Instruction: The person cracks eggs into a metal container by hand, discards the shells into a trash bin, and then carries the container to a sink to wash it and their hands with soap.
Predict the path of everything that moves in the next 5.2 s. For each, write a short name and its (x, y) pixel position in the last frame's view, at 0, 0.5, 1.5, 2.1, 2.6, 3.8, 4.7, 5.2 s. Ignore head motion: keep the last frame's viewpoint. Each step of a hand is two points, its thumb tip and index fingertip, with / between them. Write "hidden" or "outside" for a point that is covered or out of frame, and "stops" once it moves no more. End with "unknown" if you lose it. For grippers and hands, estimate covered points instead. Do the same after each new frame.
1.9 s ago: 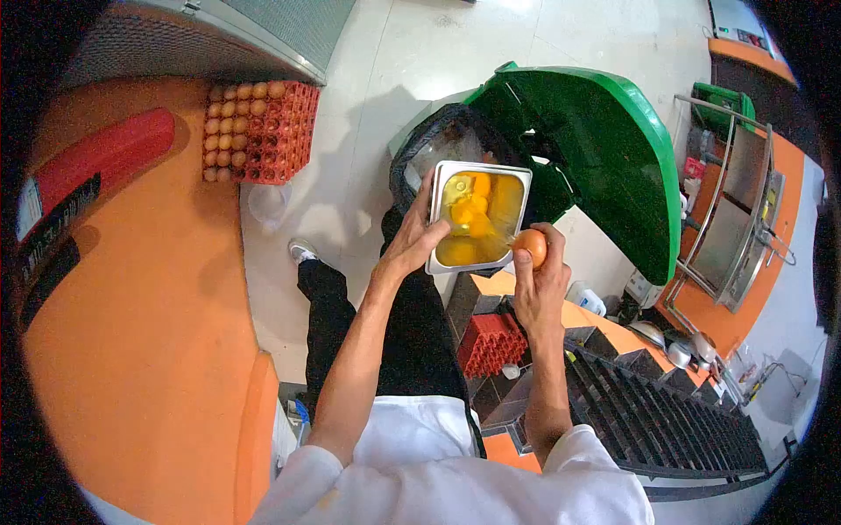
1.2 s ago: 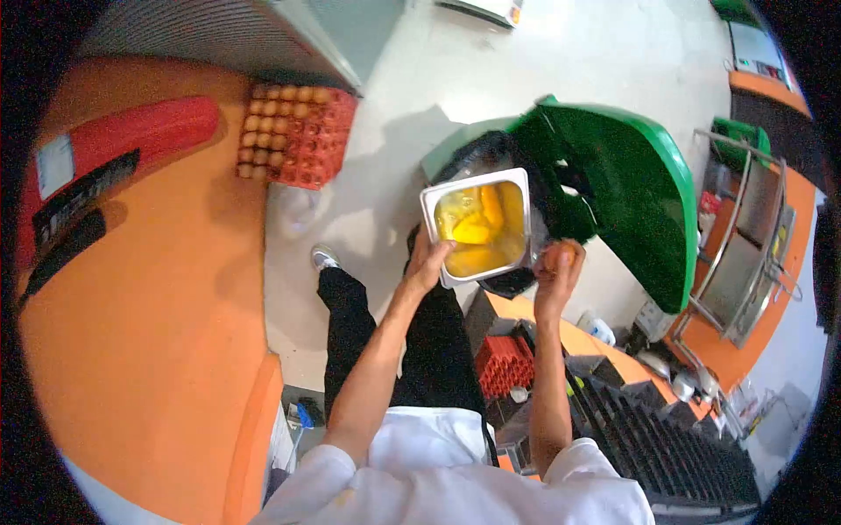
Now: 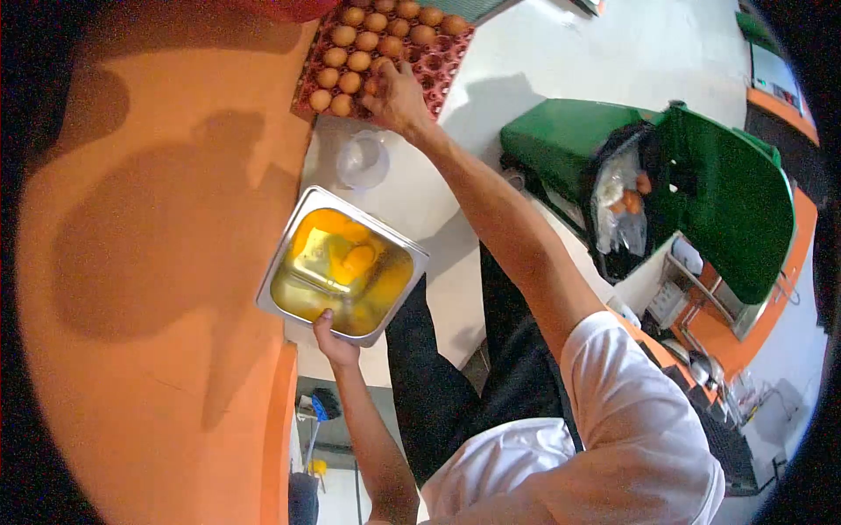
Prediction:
square metal container: (342, 266) (469, 241) (658, 199) (680, 222) (682, 219) (569, 198) (463, 213) (621, 220)
brown egg: (376, 87) (660, 203) (700, 235) (694, 239) (719, 252) hidden hidden hidden
brown egg: (453, 25) (453, 25) (453, 25) (453, 25) (453, 25) (453, 25) (534, 63) (710, 234)
left hand: (324, 311)/(328, 293) (416, 294)/(420, 252) (659, 195)/(634, 172) (673, 225)/(655, 170) (670, 222)/(656, 162) (541, 229)/(506, 170) (436, 254)/(409, 213) (612, 240)/(581, 194)
right hand: (371, 98)/(385, 72) (690, 214)/(674, 183) (718, 237)/(713, 226) (709, 241)/(710, 225) (736, 249)/(734, 237) (606, 53)/(595, 26) (568, 53)/(531, 28) (753, 244)/(736, 213)

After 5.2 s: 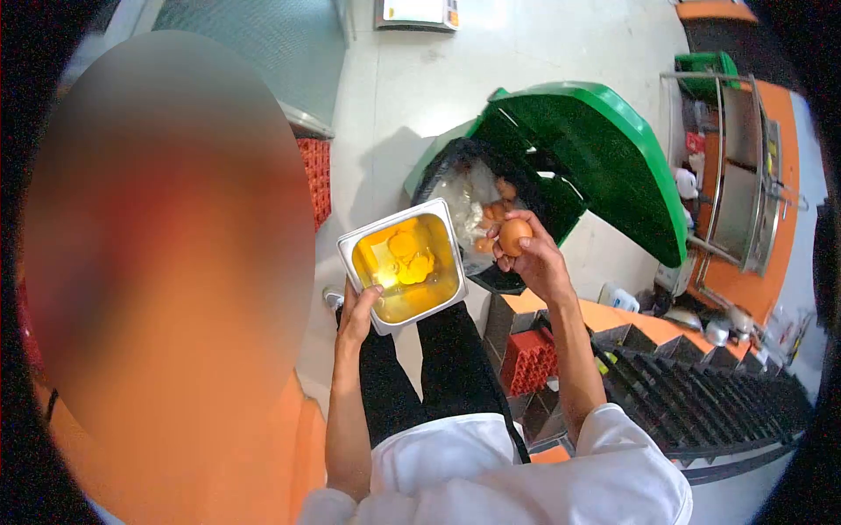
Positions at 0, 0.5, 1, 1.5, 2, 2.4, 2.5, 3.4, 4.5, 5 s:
square metal container: (403, 265) (463, 240) (474, 243) (508, 246) (503, 242) (499, 240) (489, 240) (345, 313) (384, 256) (478, 233)
brown egg: (515, 236) (600, 252) (565, 246) (540, 257) (569, 263) (552, 264) (544, 267) hidden hidden hidden
brown egg: (278, 167) (278, 167) (278, 167) (278, 167) (278, 167) (278, 167) (278, 167) (278, 167) (547, 229) (566, 247)
left hand: (378, 286)/(373, 259) (434, 251)/(430, 228) (445, 249)/(439, 224) (481, 256)/(465, 207) unknown
right hand: (524, 235)/(508, 212) (599, 247)/(607, 238) (559, 250)/(562, 229) (530, 262)/(538, 240) (560, 266)/(577, 242) (546, 261)/(555, 241) (562, 258)/(543, 247) (284, 180)/(276, 163) (544, 223)/(549, 207) (566, 242)/(562, 231)

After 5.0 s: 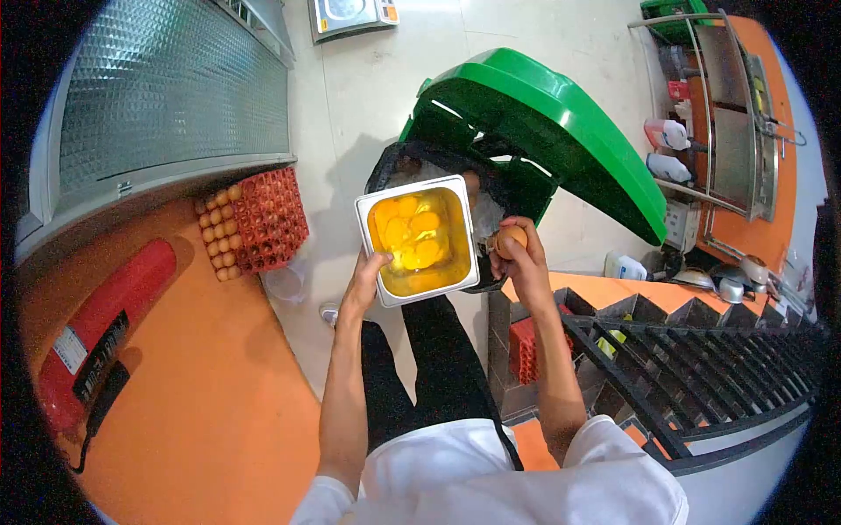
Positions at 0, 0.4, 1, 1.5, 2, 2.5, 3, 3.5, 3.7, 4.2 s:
square metal container: (419, 240) (437, 240) (429, 245) (427, 247) (415, 253) (318, 306) (284, 347) (260, 347) (261, 343) (251, 360)
brown egg: (511, 241) (479, 249) (452, 252) (466, 261) (453, 277) hidden hidden hidden hidden hidden
brown egg: (234, 192) (234, 192) (234, 192) (234, 192) (234, 192) (234, 192) (230, 192) (271, 249) (305, 295) (280, 380)
left hand: (387, 254)/(390, 232) (408, 253)/(396, 216) (402, 267)/(380, 216) (403, 271)/(373, 219) (391, 285)/(367, 240) (308, 336)/(295, 306) (282, 374)/(278, 359) (258, 377)/(253, 357) (254, 374)/(253, 349) (228, 384)/(239, 350)
right hand: (506, 238)/(503, 225) (467, 260)/(475, 232) (441, 255)/(452, 233) (455, 267)/(468, 239) (463, 259)/(435, 267) (399, 213)/(410, 182) (228, 203)/(223, 193) (255, 247)/(253, 248) (285, 311)/(290, 284) (257, 394)/(260, 376)

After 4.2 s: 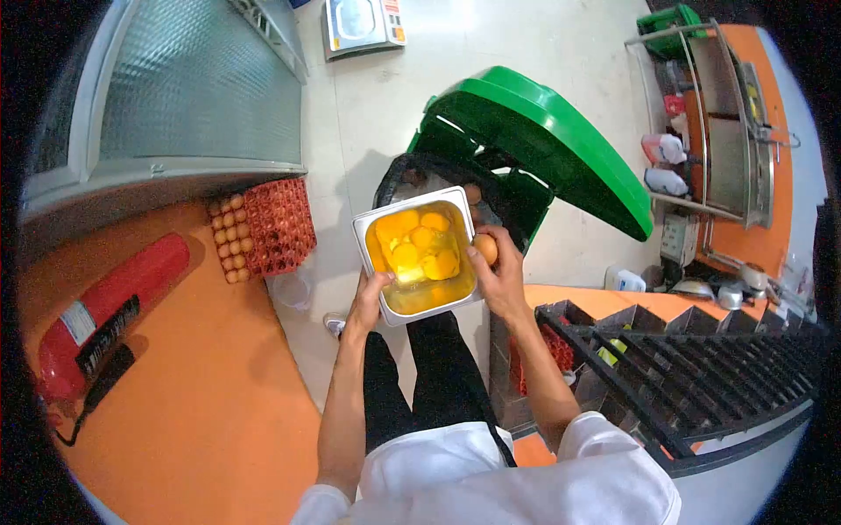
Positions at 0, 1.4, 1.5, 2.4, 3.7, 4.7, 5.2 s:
square metal container: (419, 255) (479, 226) (473, 227) (330, 334) (280, 342) (307, 331) (315, 332)
brown egg: (484, 248) (527, 225) (516, 231) hidden hidden hidden hidden
brown egg: (242, 230) (242, 230) (242, 230) (242, 230) (332, 291) (356, 339) (327, 336)
left hand: (390, 276)/(394, 253) (457, 243)/(432, 202) (453, 245)/(427, 205) (326, 359)/(313, 341) (268, 372)/(269, 348) (283, 348)/(287, 318) (295, 349)/(286, 308)
right hand: (472, 252)/(481, 234) (521, 223)/(525, 218) (517, 224)/(513, 223) (259, 231)/(244, 223) (319, 299)/(321, 278) (345, 346)/(348, 327) (311, 347)/(323, 323)

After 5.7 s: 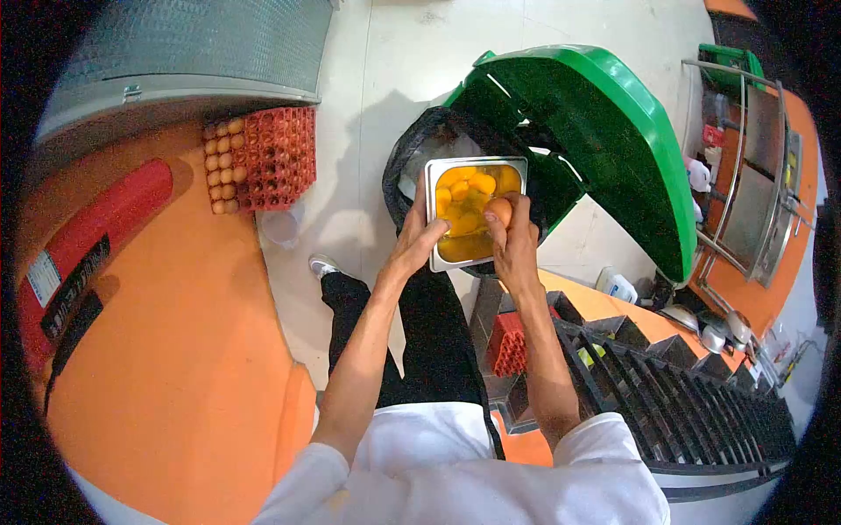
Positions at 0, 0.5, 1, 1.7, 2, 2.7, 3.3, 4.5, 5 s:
square metal container: (476, 211) (472, 212) (452, 211) (434, 208) (388, 219) (226, 258) (204, 226) (214, 215) (213, 219)
brown egg: (498, 213) (505, 208) (511, 229) (531, 220) hidden hidden hidden hidden hidden
left hand: (447, 220)/(435, 179) (441, 228)/(421, 175) (425, 227)/(412, 188) (406, 228)/(395, 191) (363, 248)/(356, 219) (221, 286)/(217, 270) (206, 250)/(201, 236) (214, 240)/(206, 227) (213, 243)/(206, 229)
right hand: (489, 211)/(508, 194) (503, 203)/(513, 195) (540, 205)/(507, 222) (555, 196)/(521, 210) (507, 193)/(522, 175) (197, 253)/(193, 243) (200, 216)/(201, 204) (216, 224)/(209, 210) (230, 224)/(222, 209)

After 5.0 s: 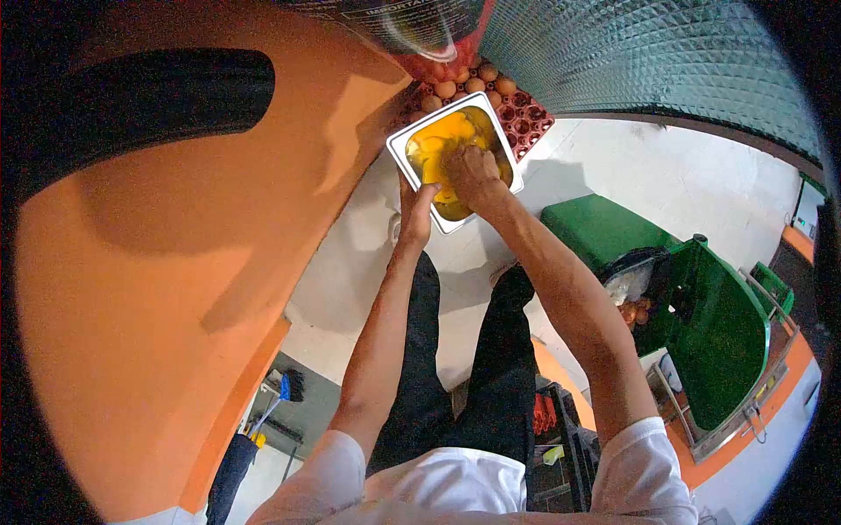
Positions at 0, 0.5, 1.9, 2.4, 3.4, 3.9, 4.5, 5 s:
square metal container: (453, 160) (453, 163) (449, 169) (454, 176) (518, 234) (437, 244) (434, 242) (495, 250)
brown egg: (481, 131) (481, 131) (481, 131) (481, 131) (481, 131) (481, 131) (519, 148) (651, 303)
left hand: (436, 186)/(420, 156) (436, 189)/(420, 159) (435, 195)/(410, 157) (439, 199)/(429, 172) (494, 259)/(491, 236) (419, 273)/(412, 256) (412, 273)/(404, 254) (453, 277)/(457, 245)
right hand: (453, 178)/(454, 153) (447, 180)/(449, 168) (456, 181)/(449, 167) (464, 184)/(458, 174) (652, 331)/(657, 322) (540, 173)/(541, 159) (518, 150)/(529, 134) (651, 298)/(641, 273)

